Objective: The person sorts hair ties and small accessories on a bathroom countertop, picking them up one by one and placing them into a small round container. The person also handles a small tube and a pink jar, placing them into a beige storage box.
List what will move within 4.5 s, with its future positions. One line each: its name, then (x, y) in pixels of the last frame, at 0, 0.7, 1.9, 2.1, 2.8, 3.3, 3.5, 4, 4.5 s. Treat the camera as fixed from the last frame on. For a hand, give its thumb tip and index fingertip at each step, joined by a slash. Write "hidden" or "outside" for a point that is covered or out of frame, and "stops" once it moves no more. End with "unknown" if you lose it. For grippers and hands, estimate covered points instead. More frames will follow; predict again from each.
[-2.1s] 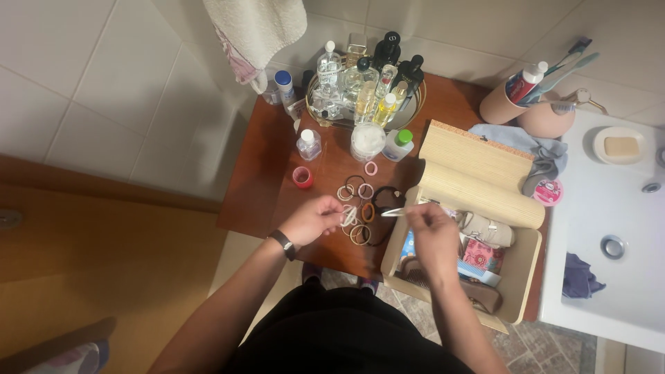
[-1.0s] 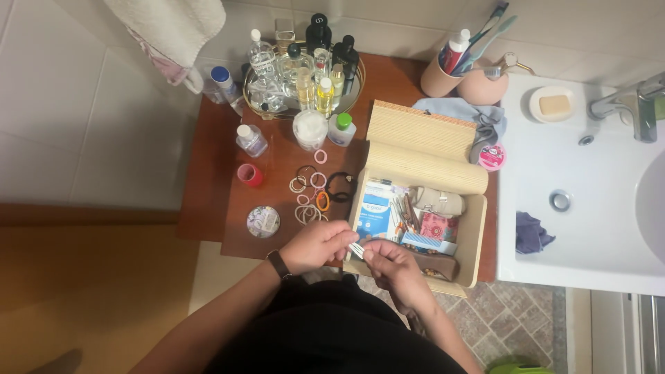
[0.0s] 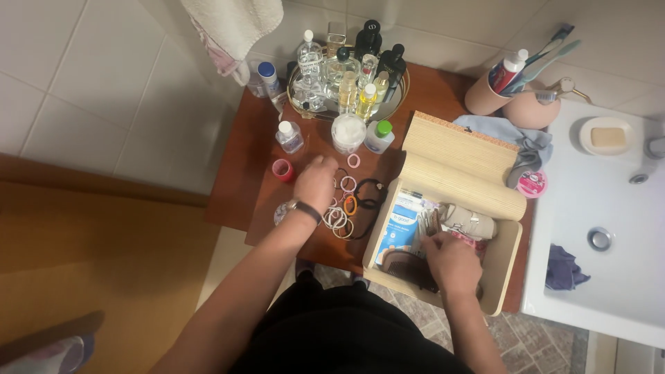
small pink hair clip: hidden hidden hidden (340, 203) (447, 251) (449, 245) hidden hidden hidden
left hand: (333, 173)/(333, 172) (339, 175)/(339, 176) (349, 221)/(353, 209) (335, 207)/(339, 200) (339, 208)/(339, 202) (337, 204)/(340, 197) (331, 200)/(334, 192) (304, 191)/(306, 185) (367, 273)/(372, 245)
right hand: (424, 240)/(429, 245) (421, 230)/(419, 232) (378, 222)/(374, 220) (437, 228)/(434, 228) (485, 218)/(439, 216) (504, 221)/(446, 210) (473, 231)/(473, 223) (420, 243)/(420, 236) (412, 242)/(415, 237)

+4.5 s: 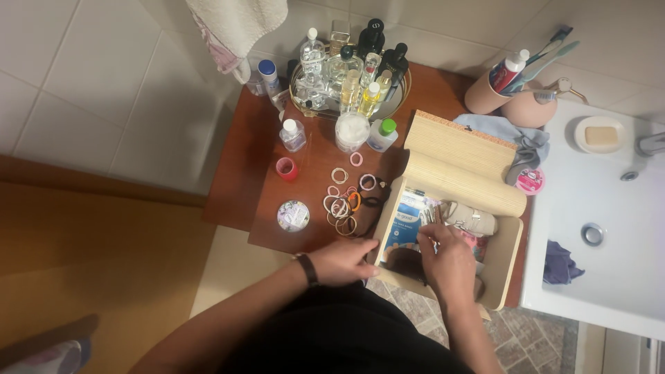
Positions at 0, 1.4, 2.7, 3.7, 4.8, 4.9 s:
black hair tie: (359, 225) hidden (347, 247) (280, 202) hidden hidden
white hair ties: (337, 206) (337, 206) (337, 206) (320, 187) (314, 207) (312, 207)
left hand: (377, 270)/(380, 242) (327, 236)/(332, 217) (343, 252)/(334, 240) (274, 194)/(279, 203) (312, 209)/(314, 204) (310, 208)/(313, 206)
right hand: (419, 239)/(421, 234) (372, 222)/(378, 214) (342, 258)/(353, 238) (321, 187)/(330, 190) (312, 210)/(321, 197) (304, 211)/(315, 196)

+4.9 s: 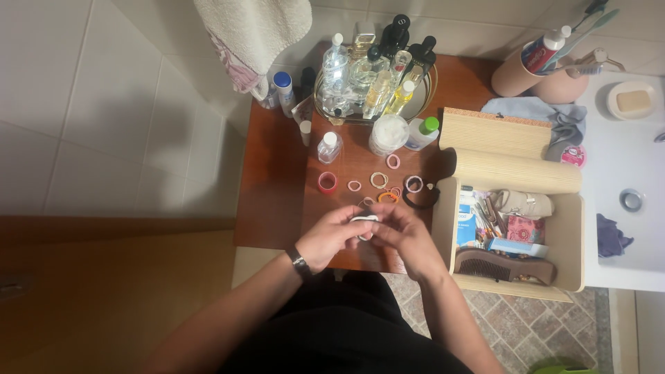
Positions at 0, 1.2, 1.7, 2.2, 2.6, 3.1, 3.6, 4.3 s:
white hair ties: (365, 220) (342, 206) (353, 208) (345, 209) (333, 209) (329, 209) (330, 207) (335, 208)
cream hair tie: (378, 180) (372, 183) (361, 207) (353, 209) hidden hidden hidden hidden
left hand: (372, 224)/(372, 220) (346, 207)/(348, 210) (360, 211)/(362, 211) (350, 209)/(351, 209) (340, 212)/(340, 209) (344, 214)/(338, 212) (336, 201)/(338, 208) (344, 209)/(342, 211)
right hand: (365, 227)/(370, 209) (371, 189)/(375, 190) (370, 216)/(380, 208) (384, 200)/(382, 201) (375, 171)/(376, 169) (375, 228)/(389, 227) (393, 229)/(403, 228) (373, 226)/(381, 221)

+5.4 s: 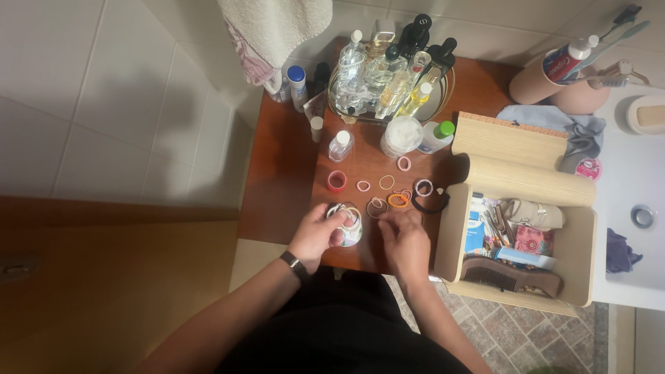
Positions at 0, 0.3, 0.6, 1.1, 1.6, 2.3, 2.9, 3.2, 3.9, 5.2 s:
white hair ties: (340, 211) (340, 209) (342, 210) (351, 214) (341, 211) (353, 214) (345, 212) (342, 210) (344, 209) (350, 212)
beige hair tie: (351, 216) (352, 215) (355, 214) (366, 216) (355, 215) (358, 218) (361, 220) (358, 218) (362, 217) hidden
orange hair tie: (397, 201) (397, 201) (397, 201) (397, 201) (401, 203) (365, 214) (358, 222) (356, 219) (359, 219) (361, 220)
thin pink hair tie: (405, 195) (405, 195) (405, 195) (405, 195) (405, 195) (405, 195) (402, 200) (401, 197) (389, 216) hidden
left hand: (347, 212)/(344, 213) (348, 211)/(344, 211) (347, 211)/(345, 211) (362, 220)/(356, 216) (346, 210)/(344, 210) (368, 221)/(359, 213) (357, 217)/(350, 212) (352, 215)/(346, 209) (352, 214)/(348, 209) (360, 215)/(354, 211)
right hand: (379, 223)/(383, 218) (373, 221)/(381, 218) (384, 217)/(390, 219) (361, 230)/(361, 225) (399, 218)/(405, 210) (364, 228)/(366, 225) (403, 207)/(414, 203) (401, 205)/(406, 203) (395, 220)/(402, 211) (396, 205)/(404, 200)

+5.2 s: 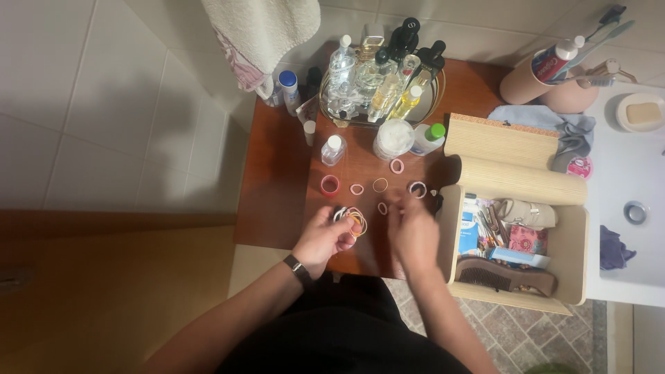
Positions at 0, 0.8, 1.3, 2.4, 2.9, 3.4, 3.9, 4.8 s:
lilac hair tie: (418, 189) (360, 211) (359, 222) hidden hidden hidden hidden hidden
black hair tie with bead: (432, 201) hidden hidden (399, 188) (354, 214) (349, 221) (344, 220) (344, 216)
thick pink hair tie: (397, 166) (397, 166) (397, 166) (397, 166) (397, 166) (397, 166) (391, 180) (348, 223)
right hand: (389, 207)/(397, 202) (360, 219)/(360, 218) (363, 231)/(358, 227) (412, 183)/(414, 179) (364, 227)/(362, 215) (385, 199)/(392, 201) (389, 175)/(399, 190) (381, 218)/(389, 215)

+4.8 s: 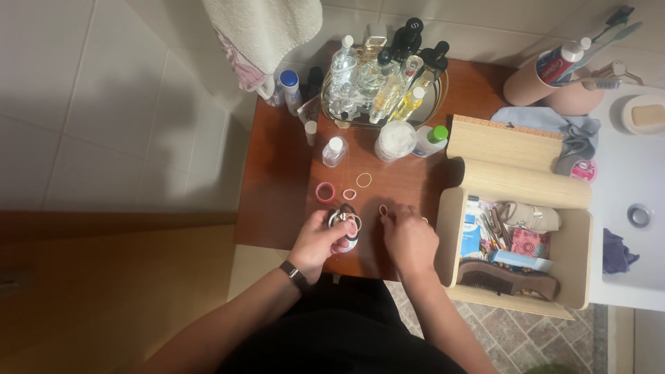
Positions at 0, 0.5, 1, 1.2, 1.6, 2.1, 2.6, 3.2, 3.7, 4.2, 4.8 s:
white hair ties: (337, 218) (339, 219) (342, 217) (340, 218) (338, 223) (338, 220) (354, 222) (342, 220) (341, 219) (351, 219) (342, 207)
black hair tie with bead: (346, 219) (347, 220) (351, 215) (349, 216) (347, 222) (348, 219) (363, 218) (352, 221) (351, 220) (364, 225) (352, 211)
thick pink hair tie: (350, 226) (353, 227) hidden hidden hidden hidden hidden (355, 230) (355, 229) (362, 234) (351, 220)
small pink hair tie: (349, 194) (349, 194) (349, 194) (349, 194) (349, 195) (380, 220) (372, 226) hidden hidden hidden hidden
small pale pink hair tie: (383, 210) (373, 216) (361, 222) hidden hidden hidden hidden hidden hidden hidden hidden
thin brown hair tie: (409, 228) (409, 228) (409, 228) (409, 228) (409, 228) (409, 228) (409, 228) (409, 228) (398, 227) (387, 227) (386, 223)
left hand: (354, 221)/(343, 216) (356, 222)/(345, 217) (358, 224)/(348, 216) (357, 227)/(345, 217) (357, 230)/(342, 220) (359, 224)/(347, 216) (375, 231)/(359, 219) (360, 230)/(346, 217) (361, 228)/(348, 214) (363, 231)/(359, 213) (349, 219)/(345, 200)
right hand: (384, 221)/(392, 218) (382, 219)/(392, 216) (359, 232)/(360, 229) (360, 235)/(353, 231) (352, 201)/(354, 190) (381, 221)/(378, 220) (374, 228)/(376, 227) (386, 245)/(400, 237) (392, 234)/(402, 234) (390, 222)/(391, 216) (391, 224)/(393, 217)

